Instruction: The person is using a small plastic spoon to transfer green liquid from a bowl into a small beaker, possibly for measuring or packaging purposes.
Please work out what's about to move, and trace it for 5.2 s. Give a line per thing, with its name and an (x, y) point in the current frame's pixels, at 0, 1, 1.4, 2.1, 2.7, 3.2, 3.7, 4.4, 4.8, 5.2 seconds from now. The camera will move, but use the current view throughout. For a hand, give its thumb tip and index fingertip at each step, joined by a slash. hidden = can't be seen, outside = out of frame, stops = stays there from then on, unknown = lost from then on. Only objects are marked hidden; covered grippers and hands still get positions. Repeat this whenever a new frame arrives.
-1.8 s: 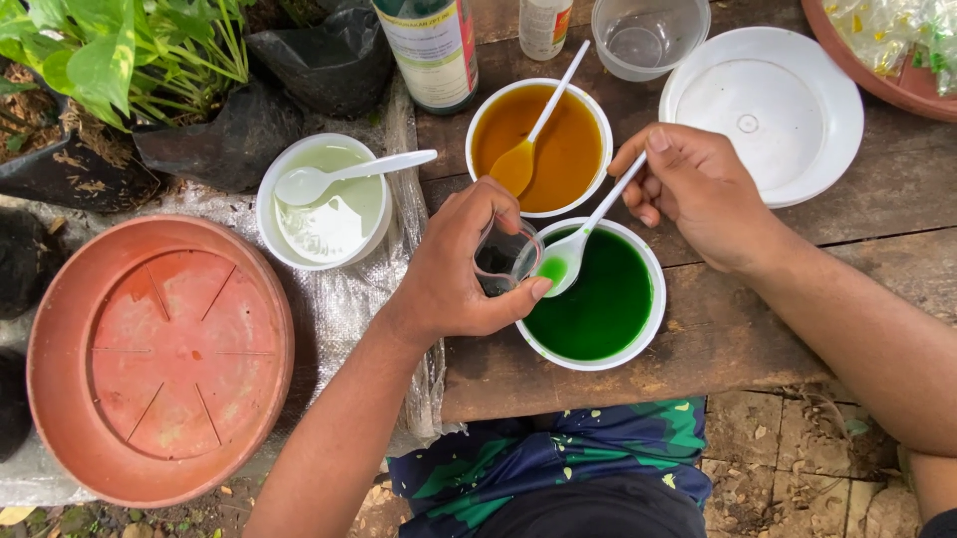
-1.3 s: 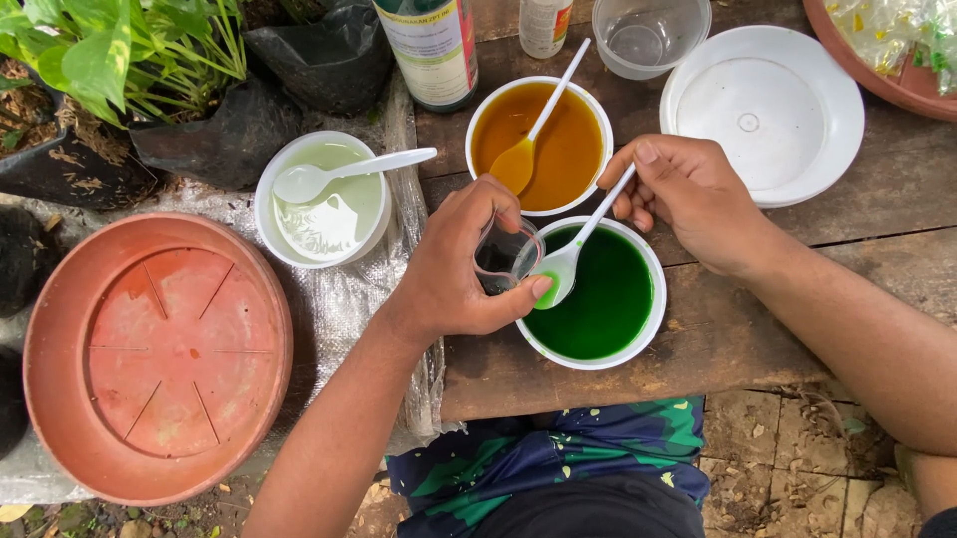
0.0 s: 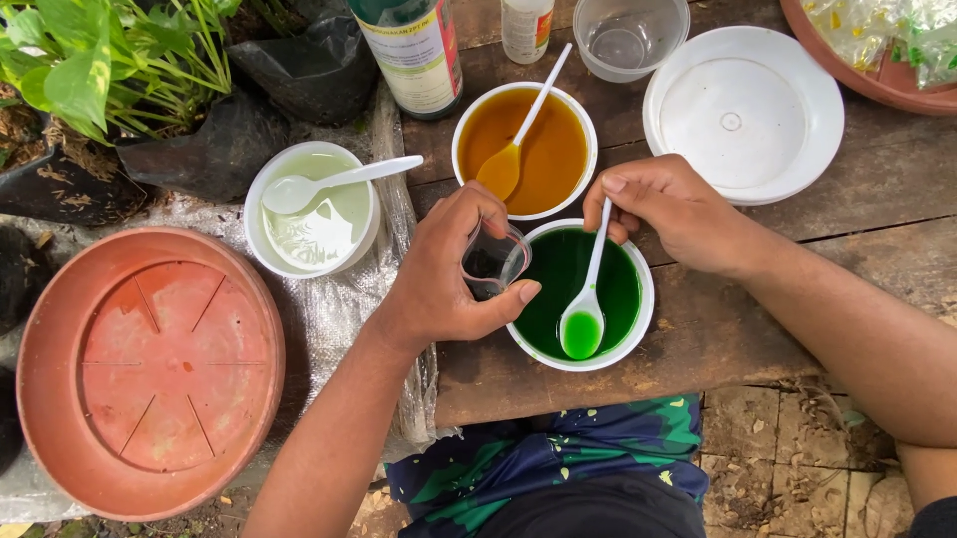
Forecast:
white plastic spoon with green stains: (592, 279) (591, 204) (568, 207) (572, 206) (628, 237) (600, 240) (587, 234) (612, 236) (621, 209) (563, 208)
right hand: (601, 175)/(589, 229) (714, 102)/(658, 138) (689, 142)/(625, 149) (698, 131)/(628, 152) (657, 111)/(636, 164) (629, 131)/(608, 179) (633, 131)/(602, 174) (658, 114)/(632, 165) (722, 90)/(679, 131) (677, 144)/(620, 156)

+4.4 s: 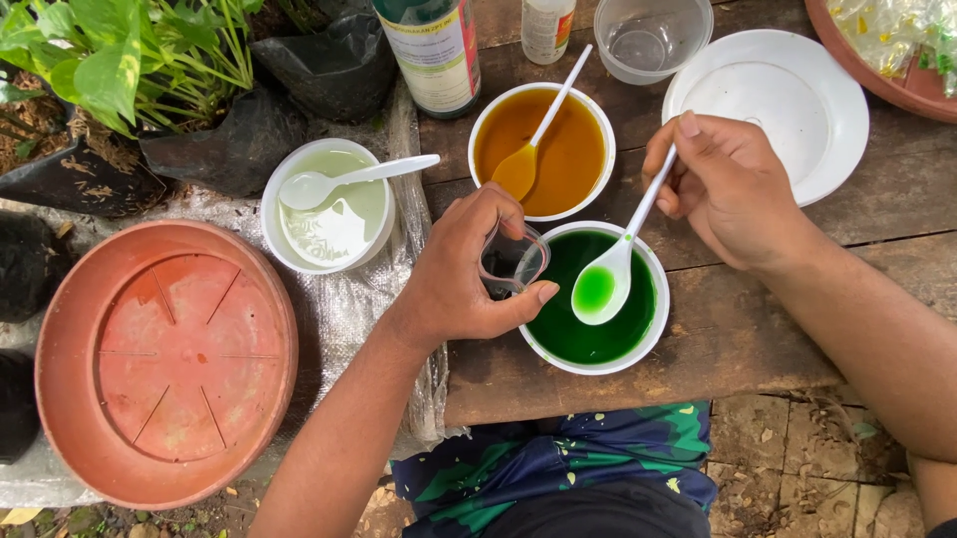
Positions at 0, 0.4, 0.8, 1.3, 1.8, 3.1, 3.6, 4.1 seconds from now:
white plastic spoon with green stains: (628, 239) (638, 212) (580, 209) (594, 197) (630, 242) (586, 235) (586, 235) (614, 239)
right hand: (680, 117)/(650, 168) (748, 94)/(701, 134) (700, 148)/(639, 158) (716, 125)/(660, 149) (667, 122)/(645, 170) (641, 140)/(610, 176) (645, 138)/(610, 178) (664, 129)/(636, 171)

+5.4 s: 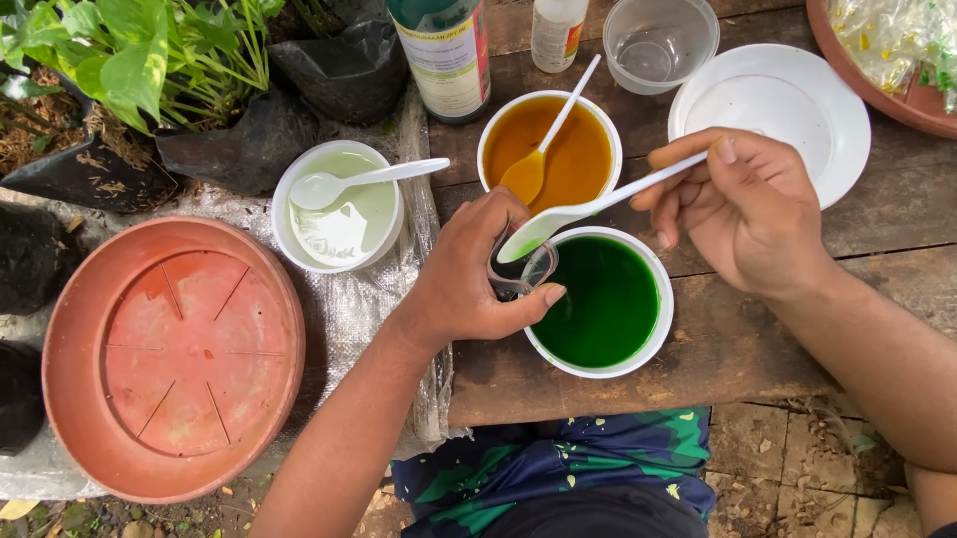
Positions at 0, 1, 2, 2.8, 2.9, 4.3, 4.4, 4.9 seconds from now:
white plastic spoon with green stains: (594, 208) (610, 241) (622, 242) (641, 236) (644, 231) (661, 211) (644, 232) (608, 239)
right hand: (710, 151)/(655, 160) (657, 139)/(629, 186) (665, 141)/(636, 182) (713, 121)/(689, 163) (741, 112)/(702, 158) (746, 97)/(709, 140) (701, 121)/(681, 159) (661, 141)/(632, 184)

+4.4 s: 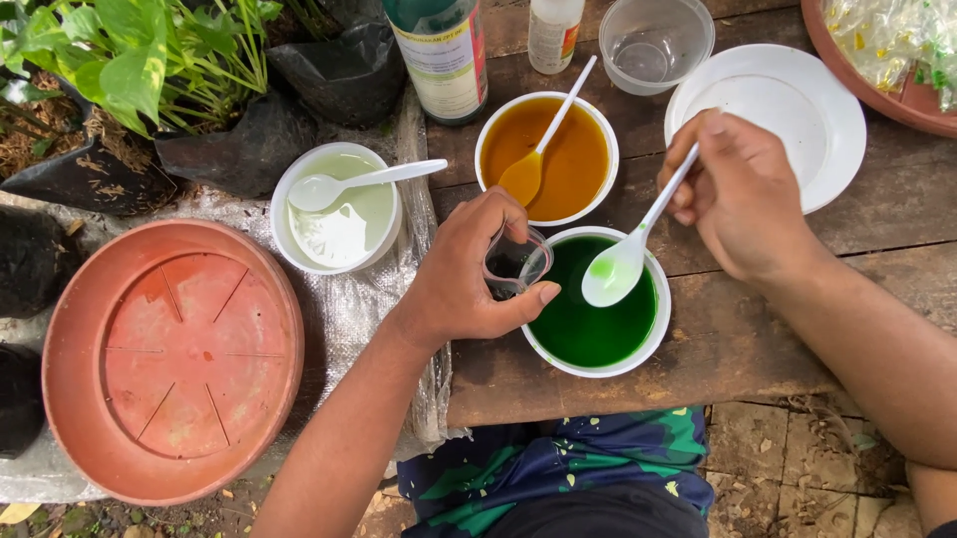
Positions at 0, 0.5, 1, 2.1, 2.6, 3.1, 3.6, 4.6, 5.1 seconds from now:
white plastic spoon with green stains: (641, 232) (606, 238) (598, 234) (604, 213) (590, 213) (629, 200) (622, 251) (593, 239) (631, 232)
right hand: (698, 121)/(678, 159) (658, 141)/(630, 184) (661, 142)/(626, 178) (723, 138)/(671, 163) (710, 164)/(647, 166) (721, 114)/(686, 145) (648, 155)/(627, 202) (654, 153)/(618, 184) (700, 127)/(678, 162)

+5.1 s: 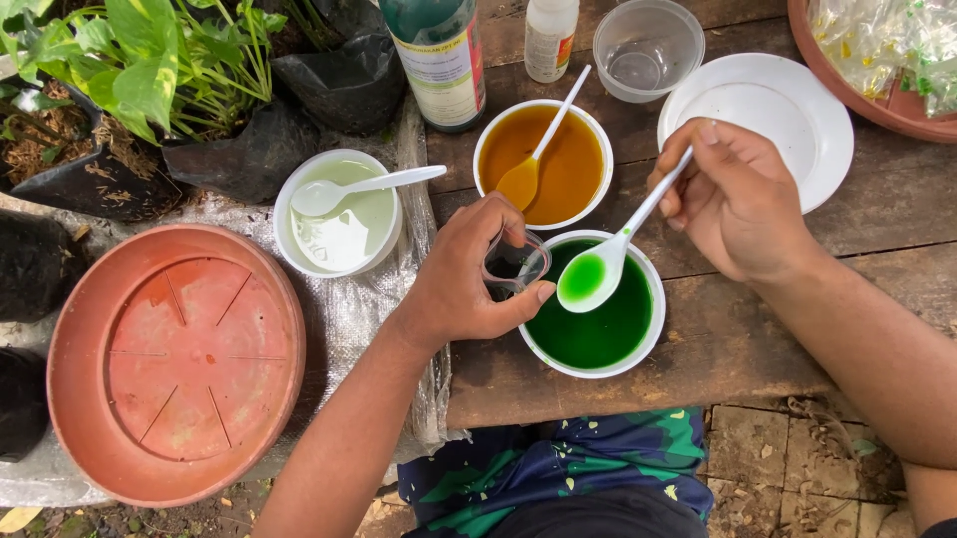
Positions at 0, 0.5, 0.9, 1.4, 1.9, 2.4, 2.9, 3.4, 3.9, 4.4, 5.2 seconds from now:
white plastic spoon with green stains: (625, 235) (599, 209) (593, 214) (636, 248) (615, 251) (599, 237) (607, 238) (631, 231) (595, 205) (590, 214) (639, 254)
right hand: (690, 132)/(670, 166) (708, 147)/(659, 162) (704, 170)/(648, 173) (676, 146)/(663, 177) (645, 162)/(623, 201) (649, 157)/(618, 186) (657, 145)/(627, 178) (693, 127)/(679, 162) (701, 153)/(656, 162) (695, 172)/(645, 174) (655, 149)/(643, 193)

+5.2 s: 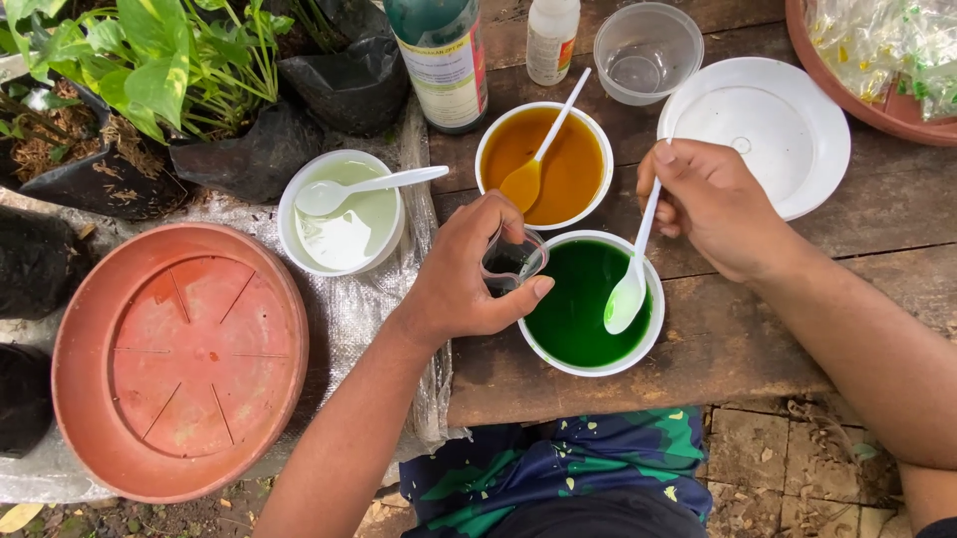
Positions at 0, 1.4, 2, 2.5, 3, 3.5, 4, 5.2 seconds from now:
white plastic spoon with green stains: (639, 254) (635, 235) (591, 205) (595, 203) (645, 248) (613, 244) (596, 241) (598, 208)
right hand: (654, 150)/(643, 194) (684, 136)/(671, 170) (697, 157)/(650, 163) (697, 156)/(651, 161) (671, 138)/(662, 182) (643, 158)/(622, 196) (648, 160)/(617, 190) (709, 150)/(657, 167)

